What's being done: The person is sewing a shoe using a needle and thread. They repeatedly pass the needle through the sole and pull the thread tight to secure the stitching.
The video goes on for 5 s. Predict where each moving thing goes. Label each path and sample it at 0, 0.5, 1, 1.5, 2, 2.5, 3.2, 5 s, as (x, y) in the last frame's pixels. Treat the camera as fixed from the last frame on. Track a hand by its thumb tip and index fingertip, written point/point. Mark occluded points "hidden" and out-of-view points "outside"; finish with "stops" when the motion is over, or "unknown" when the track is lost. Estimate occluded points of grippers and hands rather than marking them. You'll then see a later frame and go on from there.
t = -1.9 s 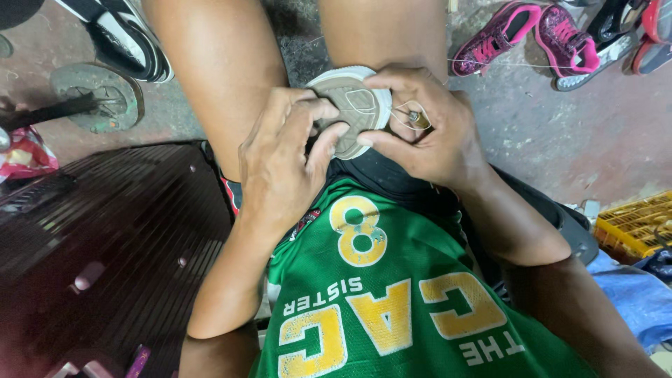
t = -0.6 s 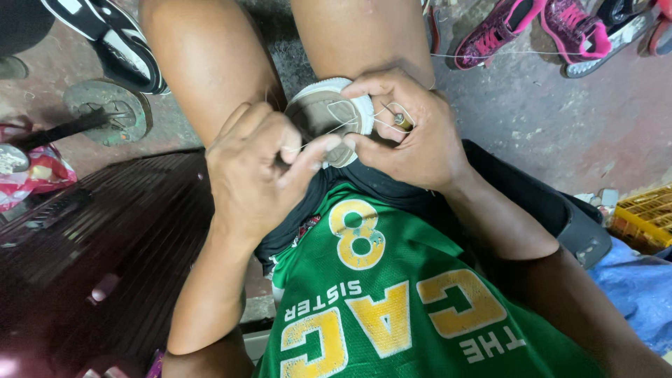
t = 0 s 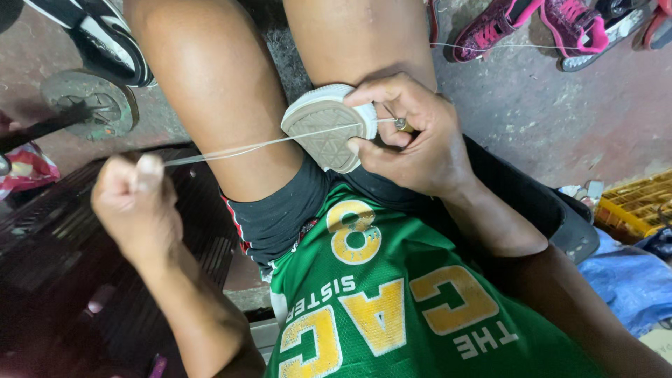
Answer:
brown canvas sneaker with white rubber rim: (329, 126) (340, 127) (337, 125) (322, 124) (336, 127) (331, 122) (303, 87) hidden
sewing awl with brass-colored handle: (402, 124) (441, 135) (385, 117) (372, 113) (442, 103) (422, 74) (481, 65) (323, 171)
white sewing thread: (284, 139) (344, 120) (335, 123) (306, 112) (366, 122) (318, 133) (374, 11) (399, 60)
left hand: (147, 152)/(137, 190) (331, 126)/(318, 116) (328, 144)/(307, 124) (277, 97)/(264, 134) (320, 132)/(302, 122) (338, 135)/(270, 147) (317, 117)/outside unknown
right hand: (350, 145)/(351, 97) (397, 171)/(400, 68) (342, 152)/(345, 78) (328, 145)/(332, 79) (396, 113)/(413, 109) (400, 91)/(409, 116) (542, 18)/(479, 14) (340, 173)/(323, 165)

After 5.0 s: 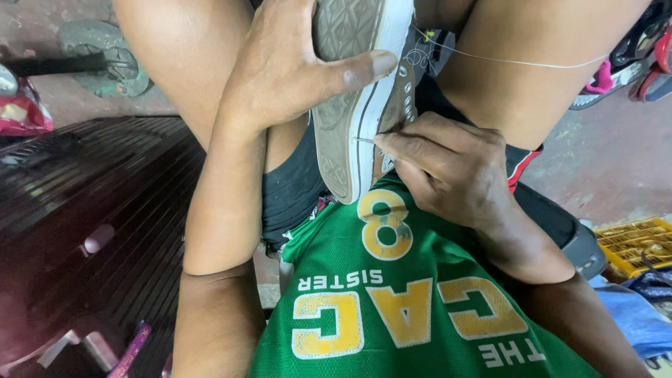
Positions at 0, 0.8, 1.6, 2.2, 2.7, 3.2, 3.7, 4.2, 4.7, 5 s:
brown canvas sneaker with white rubber rim: hidden (370, 90) (373, 83) (371, 83) (374, 91) (377, 128) (375, 125) (376, 123) (380, 123) (385, 123)
sewing awl with brass-colored handle: (380, 143) (412, 149) (420, 137) (426, 131) (424, 130) (420, 156) (421, 153) (423, 152) stops
right hand: (396, 148)/(384, 134) (393, 138)/(400, 132) (401, 128)/(410, 126) (405, 121)/(414, 118) (404, 123)/(409, 119) (400, 146)/(404, 141) (405, 149)/(408, 144) (405, 147)/(407, 141) (409, 146)/(412, 140) (411, 147)/(413, 141)

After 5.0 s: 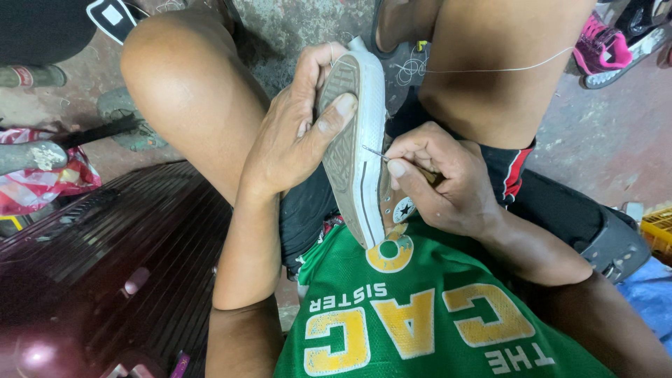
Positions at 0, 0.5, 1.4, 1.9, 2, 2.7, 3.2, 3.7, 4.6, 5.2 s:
brown canvas sneaker with white rubber rim: (361, 149) (364, 152) (364, 155) (360, 158) (359, 159) (360, 161) (387, 170) (387, 151) (369, 144) (371, 155)
sewing awl with brass-colored handle: (410, 166) (417, 163) (425, 158) (423, 164) (422, 167) (423, 169) (492, 154) (492, 164) (466, 151) (427, 170)
left hand: (352, 102)/(341, 60) (355, 113)/(344, 65) (356, 128)/(345, 68) (359, 143)/(348, 77) (357, 146)/(346, 79) (360, 168)/(349, 91) (400, 187)/(389, 114) (408, 168)/(393, 105) (349, 186)/(280, 150) (402, 172)/(370, 116)
right hand: (394, 165)/(395, 160) (403, 161)/(402, 154) (405, 155)/(405, 147) (404, 162)/(403, 156) (405, 165)/(403, 158) (411, 169)/(407, 162) (460, 146)/(448, 125) (461, 159)/(447, 138) (437, 145)/(426, 131) (438, 164)/(414, 153)

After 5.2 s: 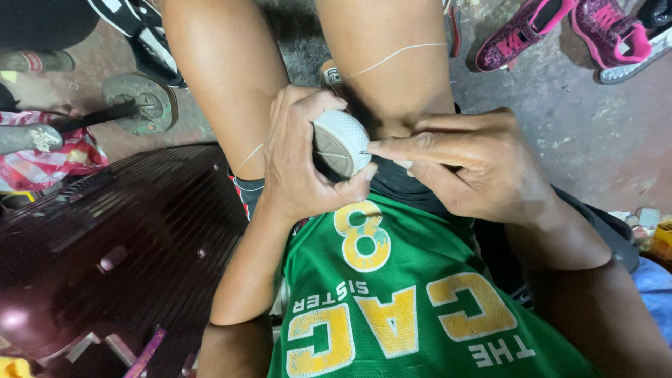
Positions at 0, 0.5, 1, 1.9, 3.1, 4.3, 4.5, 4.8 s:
brown canvas sneaker with white rubber rim: (340, 142) (341, 135) (364, 116) (368, 117) (337, 122) (337, 122) (335, 127) (332, 127)
sewing awl with brass-colored handle: (397, 160) (396, 155) (443, 137) (441, 125) (463, 106) (442, 125) (426, 133) (408, 145)
white sewing thread: (368, 69) (368, 69) (368, 69) (368, 69) (345, 151) (323, 166) (327, 145) (342, 152)
left hand: (376, 162)/(335, 98) (374, 160)/(339, 92) (396, 155)/(367, 77) (397, 154)/(375, 81) (323, 169)/(311, 153) (292, 171)/(301, 172) (323, 154)/(330, 145) (343, 155)/(338, 143)
right hand: (411, 153)/(381, 140) (411, 156)/(380, 139) (426, 131)/(401, 118) (417, 126)/(412, 119) (438, 114)/(440, 114) (418, 137)/(409, 131) (401, 142)/(392, 134) (388, 147)/(384, 137)

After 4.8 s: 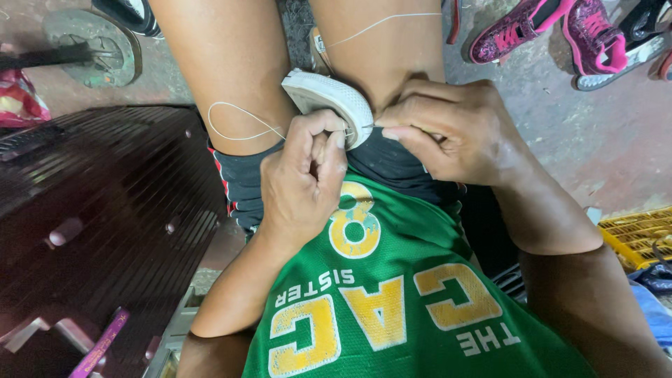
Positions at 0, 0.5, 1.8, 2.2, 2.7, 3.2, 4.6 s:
brown canvas sneaker with white rubber rim: (334, 103) (342, 100) (340, 93) (364, 98) (341, 109) (339, 115) (348, 109)
sewing awl with brass-colored handle: (410, 130) hidden hidden (459, 51) hidden hidden (505, 171)
white sewing thread: (344, 132) (357, 124) (422, 121) (393, 130) (421, 25) (418, 144) (424, 168)
left hand: (339, 135)/(335, 122) (346, 131)/(339, 125) (424, 136)/(416, 112) (365, 128)/(369, 116) (307, 148)/(309, 120) (314, 131)/(325, 99) (391, 168)/(395, 105)
right hand: (387, 130)/(386, 120) (400, 129)/(401, 114) (430, 125)/(475, 120) (415, 63)/(430, 32) unknown

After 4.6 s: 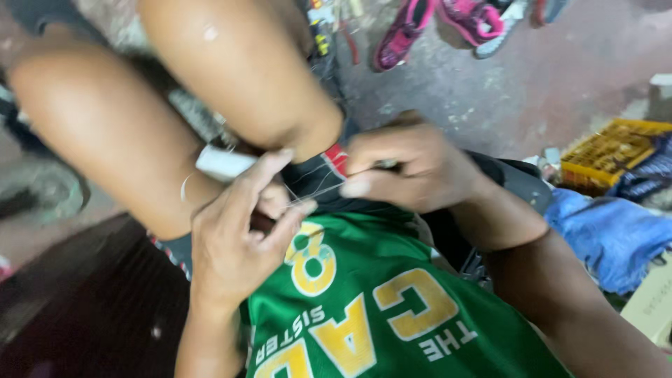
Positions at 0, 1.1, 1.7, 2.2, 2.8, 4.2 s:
brown canvas sneaker with white rubber rim: (233, 166) (258, 180) (225, 168) (242, 155) (238, 157) (237, 162)
sewing awl with brass-colored handle: (386, 165) hidden hidden (313, 143) (307, 151) (321, 163)
white sewing thread: (317, 189) (357, 141) (288, 171) (268, 167) (258, 173) (239, 176)
left hand: (298, 199)/(269, 148) (314, 203)/(228, 133) (207, 205)/(188, 180) (245, 184)/(231, 182) (229, 191)/(215, 186) (219, 202)/(181, 191)

